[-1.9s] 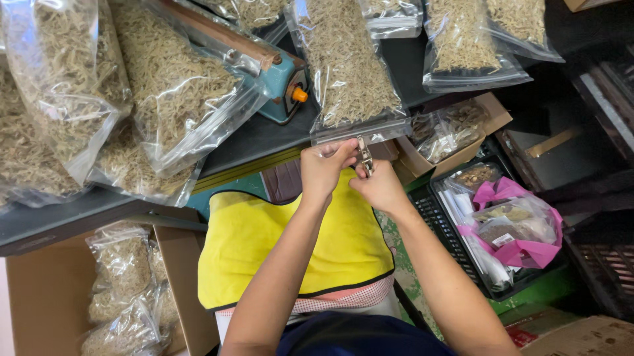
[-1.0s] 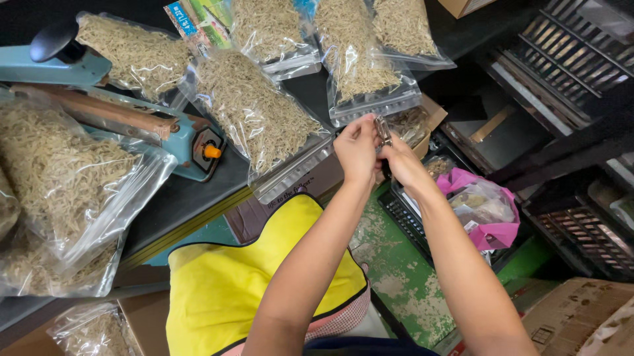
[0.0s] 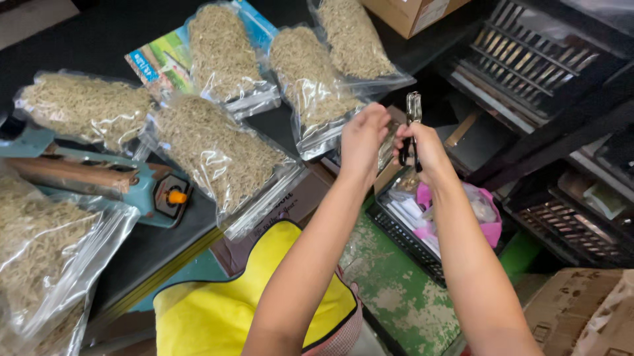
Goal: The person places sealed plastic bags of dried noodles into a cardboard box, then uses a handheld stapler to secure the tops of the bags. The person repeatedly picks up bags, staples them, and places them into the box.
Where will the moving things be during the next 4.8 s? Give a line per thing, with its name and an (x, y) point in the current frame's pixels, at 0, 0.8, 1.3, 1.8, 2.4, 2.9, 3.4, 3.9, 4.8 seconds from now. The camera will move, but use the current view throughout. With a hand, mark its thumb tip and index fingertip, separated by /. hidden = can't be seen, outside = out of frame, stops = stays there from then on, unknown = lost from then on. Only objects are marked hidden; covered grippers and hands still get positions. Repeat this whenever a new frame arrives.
metal handheld stapler with black handles: (412, 124) (385, 116) (383, 116) (382, 109) (406, 105) (376, 104) (370, 224) (322, 224) (225, 223)
clear bag of dried noodles: (220, 158) (220, 158) (220, 158) (220, 158) (220, 158) (227, 149) (219, 188) outside hidden
clear bag of dried noodles: (312, 87) (312, 87) (312, 87) (312, 87) (312, 87) (286, 76) (178, 320) outside hidden
clear bag of dried noodles: (357, 42) (355, 42) (354, 41) (354, 39) (364, 31) (348, 49) (372, 134) outside hidden
left hand: (375, 113)/(380, 109) (350, 97)/(356, 95) (348, 99)/(354, 97) (349, 100)/(354, 97) (312, 159)/(325, 156) (301, 140)/(309, 129) (307, 208)/(321, 198) outside (210, 278)/(206, 256)
right hand: (402, 131)/(396, 139) (382, 125)/(382, 137) (378, 126)/(380, 137) (370, 119)/(375, 129) (394, 94)/(387, 106) (360, 99)/(359, 105) (375, 190)/(383, 180) outside (198, 253)/(200, 248)

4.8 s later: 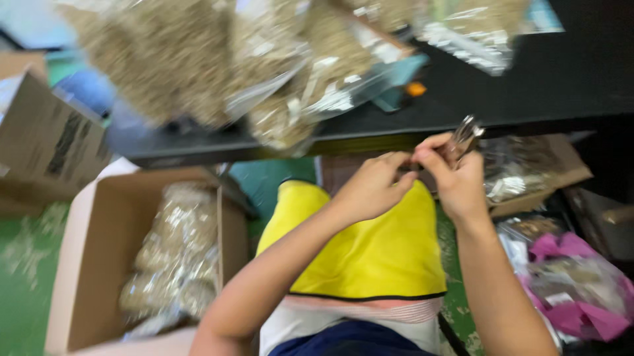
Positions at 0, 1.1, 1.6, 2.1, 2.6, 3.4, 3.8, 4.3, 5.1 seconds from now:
metal handheld stapler with black handles: (461, 141) (450, 95) (581, 55) (536, 62) (511, 165) (220, 227) (384, 137) (421, 70) (444, 90)
clear bag of dried noodles: (477, 25) (477, 25) (456, 75) (466, 77) (364, 210) hidden hidden hidden hidden
clear bag of dried noodles: (381, 12) (381, 12) (381, 12) (556, 8) (453, 172) hidden hidden hidden hidden
clear bag of dried noodles: (267, 49) (267, 49) (267, 49) (267, 49) (267, 49) (267, 49) (267, 49) (267, 49) (374, 4)
left hand: (408, 176)/(406, 161) (445, 137)/(447, 134) (483, 144)/(486, 121) (473, 143)/(481, 136) (354, 196)/(353, 197) (171, 269)/(172, 270) (306, 172)/(313, 172) (271, 153)/(281, 152) (285, 139)/(213, 103)
right hand: (417, 152)/(417, 150) (468, 103)/(457, 79) (554, 77)/(556, 65) (556, 72)/(554, 61) (462, 190)/(473, 185) (212, 248)/(220, 244) (387, 153)/(381, 127) (412, 82)/(421, 64) (455, 26)/(457, 17)

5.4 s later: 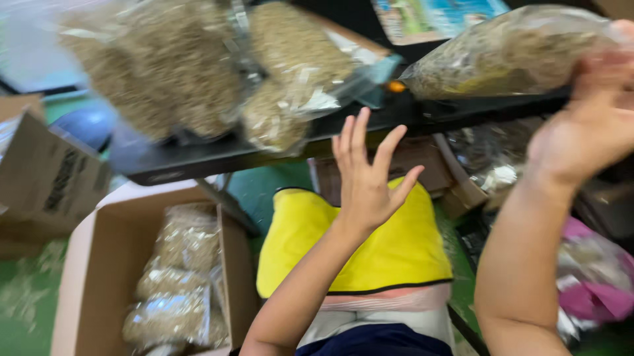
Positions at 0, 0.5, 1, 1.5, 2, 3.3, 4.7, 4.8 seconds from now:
clear bag of dried noodles: (515, 57) (470, 61) (479, 74) stops
clear bag of dried noodles: (302, 57) (302, 57) (306, 69) (612, 78) (575, 56) hidden hidden hidden
clear bag of dried noodles: (274, 119) (274, 119) (274, 119) (274, 119) (274, 119) (295, 237) (355, 209) (354, 209)
left hand: (413, 169)/(394, 130) (456, 147)/(447, 115) (307, 151)/(301, 134) (511, 155)/(516, 104) (472, 146)/(477, 108) (279, 205)/(277, 200) (335, 179)/(328, 181) (335, 178)/(329, 183)
right hand: (606, 63)/(605, 57) (498, 116)/(518, 99) (350, 93)/(350, 93) (596, 152)/(606, 137) (506, 124)/(483, 136) (302, 199)/(299, 198) (436, 221)/(440, 222) (437, 241)/(441, 248)

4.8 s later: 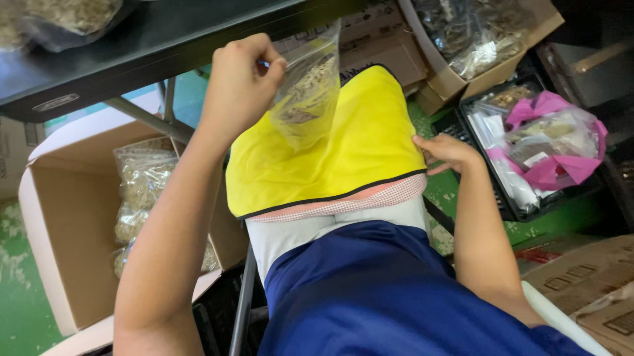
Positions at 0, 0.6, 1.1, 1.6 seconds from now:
clear bag of dried noodles: (307, 94) (259, 124) (247, 126) (255, 130)
yellow cloth with black trim: (332, 150) (263, 149) (250, 137) (250, 136)
left hand: (282, 59)/(275, 67) (234, 74)/(229, 81) (211, 82)/(213, 82) (230, 96)/(224, 84)
right hand: (417, 141)/(421, 149) (289, 127)/(289, 103) (225, 99)/(227, 73) (225, 86)/(231, 61)

